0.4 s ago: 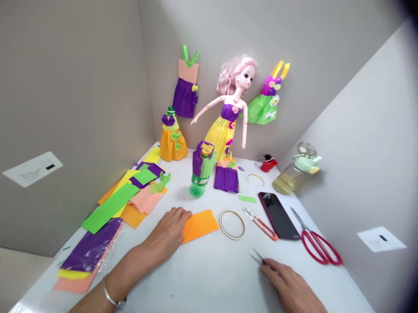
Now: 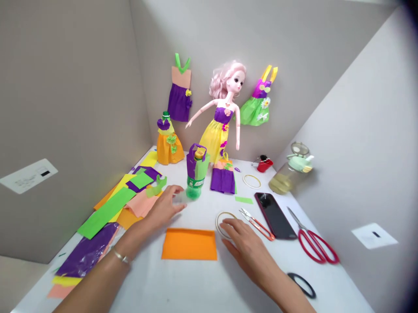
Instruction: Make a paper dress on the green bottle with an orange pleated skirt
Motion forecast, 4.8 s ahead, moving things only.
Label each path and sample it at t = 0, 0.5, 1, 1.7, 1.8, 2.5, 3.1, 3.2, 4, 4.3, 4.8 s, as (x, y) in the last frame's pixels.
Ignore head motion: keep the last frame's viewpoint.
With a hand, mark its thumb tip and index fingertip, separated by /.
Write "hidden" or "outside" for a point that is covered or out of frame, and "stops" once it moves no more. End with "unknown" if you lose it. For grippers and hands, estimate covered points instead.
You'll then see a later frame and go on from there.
green bottle with paper bodice: (197, 171) (195, 164) stops
left hand: (185, 207)/(186, 194) (198, 189)/(195, 176) (197, 184)/(195, 174) (198, 188)/(195, 175) (198, 188)/(195, 174) (196, 171)/(196, 157) (197, 172)/(200, 157) (197, 172)/(200, 158) (196, 172)/(198, 157) (184, 185)/(183, 180) (195, 177)/(193, 158)
right hand: (229, 238)/(220, 228) (205, 225)/(198, 216) (207, 179)/(204, 165) (204, 179)/(199, 164) (205, 178)/(200, 163) (200, 169)/(199, 159) (199, 169)/(200, 158) (199, 169)/(199, 158) (201, 173)/(202, 165) (192, 221)/(192, 209) (193, 207)/(192, 200)

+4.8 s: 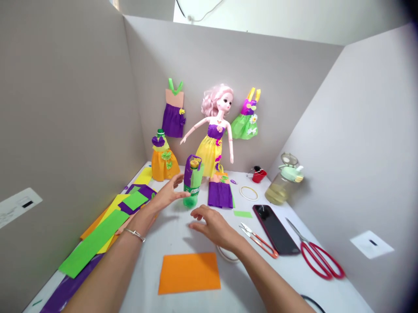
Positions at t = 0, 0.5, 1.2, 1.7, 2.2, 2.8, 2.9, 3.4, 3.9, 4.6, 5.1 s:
orange crepe paper sheet: (189, 272) (178, 275) (196, 235) (193, 230) (194, 227) (189, 234) (189, 235) (189, 212) (189, 199) (196, 282) (198, 294)
left hand: (191, 194)/(188, 174) (197, 191)/(194, 168) (179, 195)/(179, 195) (194, 218)/(189, 220) (190, 214)/(187, 214) (195, 226)/(197, 210) (192, 221)/(195, 211) (179, 203)/(179, 197) (176, 193)/(177, 189) (169, 250)/(169, 222) (213, 243)/(218, 228)
right hand: (191, 227)/(190, 219) (182, 286)/(182, 262) (196, 225)/(193, 217) (205, 214)/(208, 216) (207, 212)/(209, 215) (200, 217)/(201, 222) (203, 214)/(204, 219) (208, 200)/(208, 203) (208, 194)/(206, 197) (229, 253)/(224, 257) (223, 258)/(219, 264)

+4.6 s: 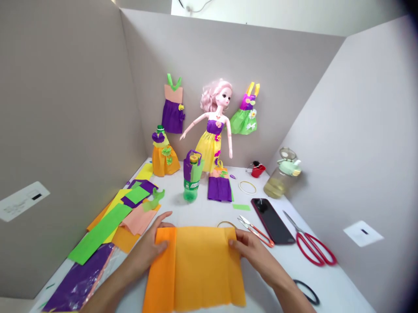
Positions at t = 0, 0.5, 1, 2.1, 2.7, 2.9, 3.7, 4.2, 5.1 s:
orange crepe paper sheet: (196, 268) (198, 277) (205, 274) (204, 281) (203, 283) (203, 284) (202, 284) (203, 284) (197, 285)
left hand: (170, 239)/(171, 214) (212, 232)/(217, 218) (221, 235)/(220, 238) (223, 237)/(221, 240) (222, 239)/(221, 241) (222, 240)/(221, 241) (223, 240)/(222, 243) (223, 240)/(223, 244) (219, 235)/(219, 242)
right hand: (227, 241)/(223, 245) (221, 245)/(217, 251) (224, 232)/(227, 240) (223, 237)/(224, 242) (222, 237)/(223, 242) (222, 237)/(223, 242) (221, 238)/(224, 241) (221, 239)/(225, 242) (218, 248)/(219, 250)

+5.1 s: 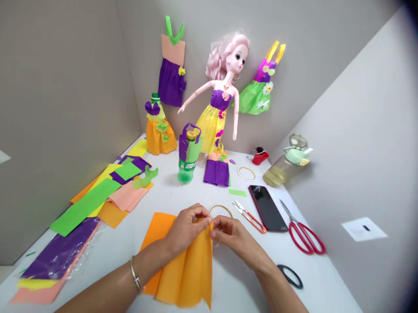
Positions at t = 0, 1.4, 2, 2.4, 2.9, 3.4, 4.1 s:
orange crepe paper sheet: (183, 265) (184, 262) (187, 250) (196, 245) (200, 244) (202, 243) (213, 228)
left hand: (212, 219)/(211, 225) (214, 218)/(214, 221) (163, 233)/(182, 239) (166, 235)/(175, 245) (166, 235)/(182, 243) (171, 235)/(182, 242) (155, 227)/(175, 231)
right hand: (209, 232)/(210, 233) (213, 222)/(215, 228) (225, 212)/(228, 216) (228, 207)/(229, 207) (229, 208)/(230, 207) (230, 206)/(231, 206) (236, 192)/(236, 190)

